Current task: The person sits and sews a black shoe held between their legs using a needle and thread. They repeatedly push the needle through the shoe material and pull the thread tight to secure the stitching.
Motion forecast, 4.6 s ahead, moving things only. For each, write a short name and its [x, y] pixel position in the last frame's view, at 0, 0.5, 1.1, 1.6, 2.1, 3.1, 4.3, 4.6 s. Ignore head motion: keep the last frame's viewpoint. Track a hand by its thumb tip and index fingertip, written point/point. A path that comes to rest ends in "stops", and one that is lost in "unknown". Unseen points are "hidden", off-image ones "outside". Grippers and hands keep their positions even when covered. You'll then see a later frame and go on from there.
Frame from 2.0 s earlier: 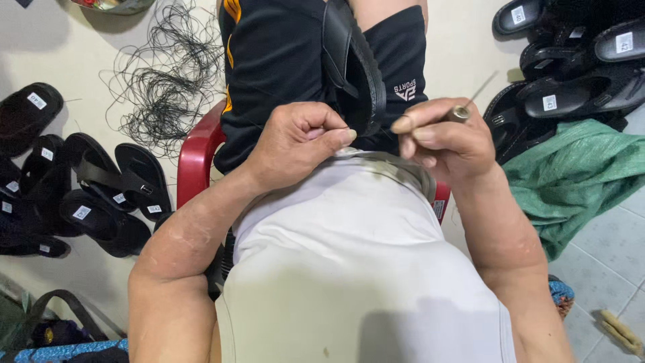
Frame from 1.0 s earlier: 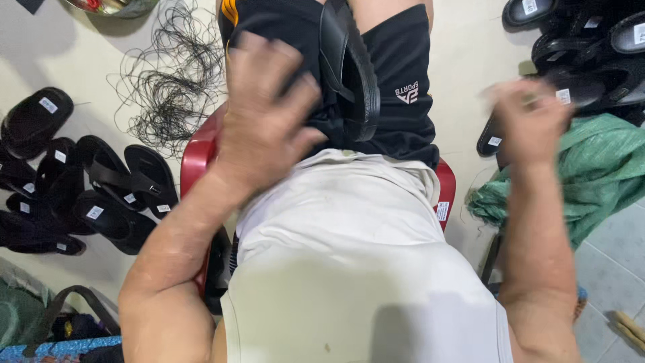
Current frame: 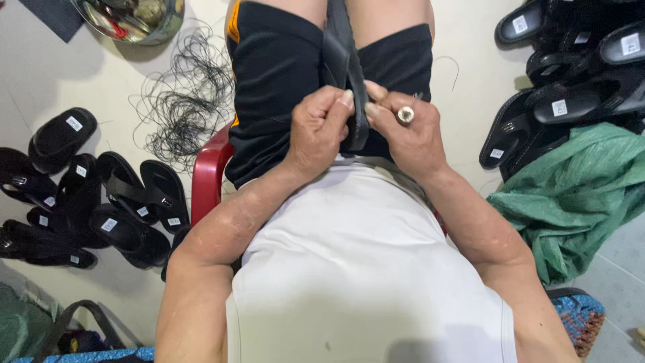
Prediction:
black sandal: [347, 71] [354, 62] [337, 78] [335, 90] [342, 93] [350, 92] [338, 96] [338, 96]
stitching awl with brass-ended handle: [405, 115] [406, 129] [412, 141] [430, 154] [380, 153] hidden [381, 146] [411, 189]
black sewing thread: [369, 105] [368, 113] [357, 123] [249, 112] [263, 128] hidden [355, 142] [374, 170]
left hand: [347, 93]/[351, 116] [355, 104]/[358, 121] [341, 123]/[346, 132] [135, 88]/[132, 89] [355, 150]/[348, 128] [364, 140]/[358, 117] [352, 150]/[354, 141] [348, 133]/[349, 121]
right hand: [366, 108]/[377, 130] [370, 114]/[378, 132] [369, 123]/[370, 138] [422, 163]/[420, 137] [380, 157]/[375, 152] [387, 145]/[370, 134] [385, 155]/[382, 148] [391, 182]/[398, 169]

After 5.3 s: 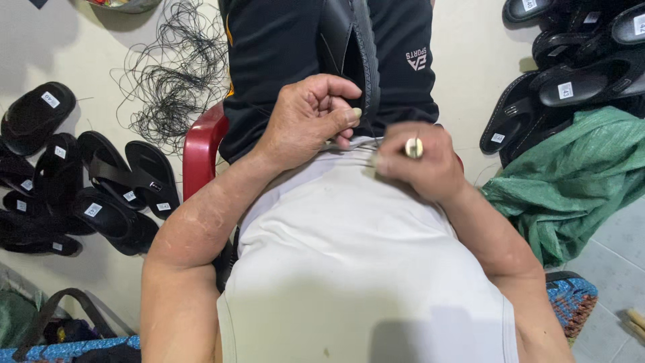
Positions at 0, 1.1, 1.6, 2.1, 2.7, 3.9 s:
black sandal: [352, 58] [352, 58] [352, 58] [352, 58] [352, 58] [363, 51]
stitching awl with brass-ended handle: [414, 147] [580, 40] [580, 86] [431, 115] [430, 120] [406, 117]
black sewing thread: [367, 147] [446, 77] [448, 97] [376, 127] [383, 118] [278, 99]
left hand: [358, 116]/[359, 93] [341, 103]/[325, 132] [290, 86]/[245, 15] [310, 93]/[320, 111] [368, 129]/[380, 120] [381, 123]/[374, 95]
right hand: [373, 161]/[383, 165] [529, 31]/[542, 31] [550, 72]/[548, 78] [401, 133]/[401, 153] [387, 129]/[400, 142] [430, 118]/[407, 120]

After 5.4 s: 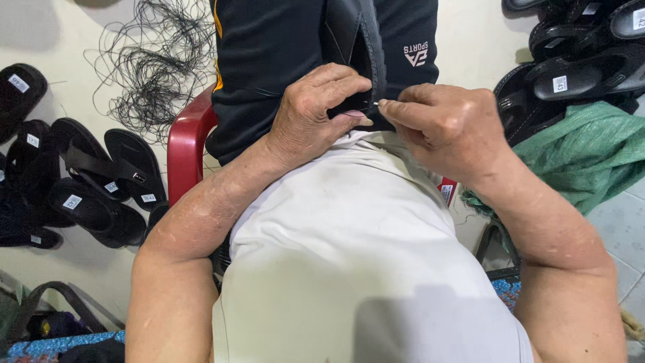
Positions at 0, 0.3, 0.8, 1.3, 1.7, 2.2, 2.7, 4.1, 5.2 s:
stitching awl with brass-ended handle: [385, 105] [384, 112] [384, 112] [386, 118] [407, 138] [413, 151] [435, 166] [611, 81] [444, 119]
black sewing thread: hidden hidden [356, 109] [356, 112] [378, 116] [370, 139] [377, 135] [444, 94] [375, 123]
left hand: [371, 112]/[368, 84] [364, 119]/[360, 93] [345, 113]/[350, 123] [350, 120]/[357, 112] [369, 114]/[368, 99] [332, 98]/[332, 73] [360, 104]/[360, 116] [155, 26]/[157, 38] [340, 110]/[335, 120]
right hand: [410, 108]/[380, 107] [390, 115]/[384, 114] [390, 116]/[384, 114] [384, 121]/[384, 113] [403, 144]/[408, 134] [375, 140]/[394, 116] [385, 182]/[395, 184] [595, 67]/[592, 66] [408, 123]/[408, 114]

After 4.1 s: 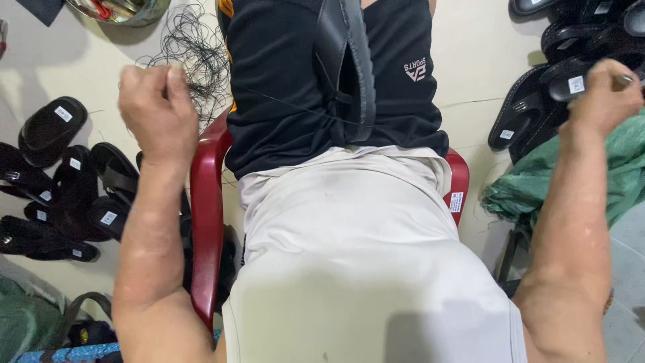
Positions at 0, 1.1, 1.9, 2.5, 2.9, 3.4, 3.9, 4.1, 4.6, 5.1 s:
stitching awl with brass-ended handle: [623, 81] [436, 131] [401, 127] [405, 126] [394, 122] [386, 126] [388, 126] [388, 128] [425, 165] [438, 173]
black sewing thread: [443, 105] [371, 139] [271, 116] [300, 118] [319, 119] [344, 120] [353, 114] [359, 128] [390, 151] [394, 155]
left hand: [175, 65]/[176, 74] [336, 129]/[332, 138] [373, 134]/[361, 100] [378, 134]/[365, 100] [377, 134]/[364, 99] [350, 123]/[344, 121] [342, 107]/[348, 95] [356, 136]/[359, 125] [347, 119]/[346, 105] [364, 119]/[366, 128]
right hand: [604, 68]/[601, 67] [401, 138]/[403, 128] [409, 136]/[404, 127] [411, 133]/[406, 125] [418, 127]/[392, 123] [385, 129]/[382, 122] [385, 127]/[382, 123] [384, 131]/[385, 123] [408, 174]/[411, 158] [389, 181]/[402, 188]

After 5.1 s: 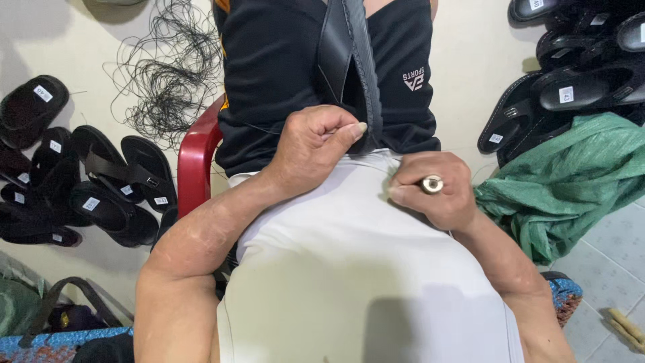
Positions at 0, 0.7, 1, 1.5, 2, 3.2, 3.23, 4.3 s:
stitching awl with brass-ended handle: [431, 185] [413, 129] [606, 46] [471, 131] [431, 103] [395, 131] [396, 131] [381, 125]
black sewing thread: [389, 163] [360, 141] [452, 83] [391, 129] [369, 132] hidden hidden [352, 122]
left hand: [362, 125]/[363, 133] [352, 145]/[347, 158] [317, 117]/[288, 150] [339, 146]/[317, 128] [328, 118]/[328, 134] [368, 144]/[361, 104] [369, 143]/[361, 103] [352, 128]/[355, 120]
right hand: [383, 188]/[395, 197] [368, 120]/[366, 114] [567, 29]/[574, 34] [426, 131]/[418, 124] [402, 117]/[404, 139] [416, 138]/[397, 132] [417, 137]/[398, 131] [391, 124]/[381, 124]

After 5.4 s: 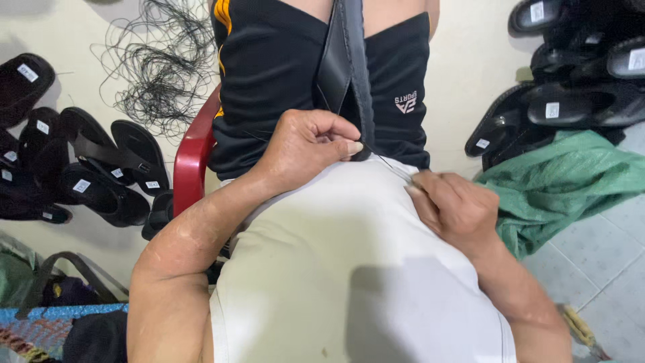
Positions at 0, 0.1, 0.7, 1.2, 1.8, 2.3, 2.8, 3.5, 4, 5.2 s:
black sandal: [347, 75] [347, 75] [347, 75] [347, 75] [347, 75] [347, 75] [347, 75] [347, 75] [351, 90] [344, 93]
stitching awl with brass-ended handle: [413, 182] [421, 180] [436, 170] [386, 164] [598, 96] [431, 130] [428, 142] [375, 154] [395, 146] [373, 143]
black sewing thread: [389, 166] [390, 161] [386, 166] [348, 161] [440, 126] [373, 151] [373, 152] [329, 150] hidden [341, 148]
left hand: [351, 147]/[359, 135] [347, 139]/[355, 120] [350, 143]/[353, 148] [347, 170]/[344, 175] [213, 93]/[199, 125] [312, 163]/[324, 174] [351, 145]/[364, 141] [314, 155]/[304, 126] [367, 162]/[358, 118] [335, 158]/[339, 160]
right hand: [413, 183]/[412, 177] [411, 182]/[409, 172] [399, 188]/[400, 186] [351, 173]/[344, 160] [567, 97]/[567, 95] [411, 138]/[384, 137] [385, 154]/[397, 171] [384, 161]/[378, 151] [411, 153]/[396, 146] [381, 147]/[376, 144]

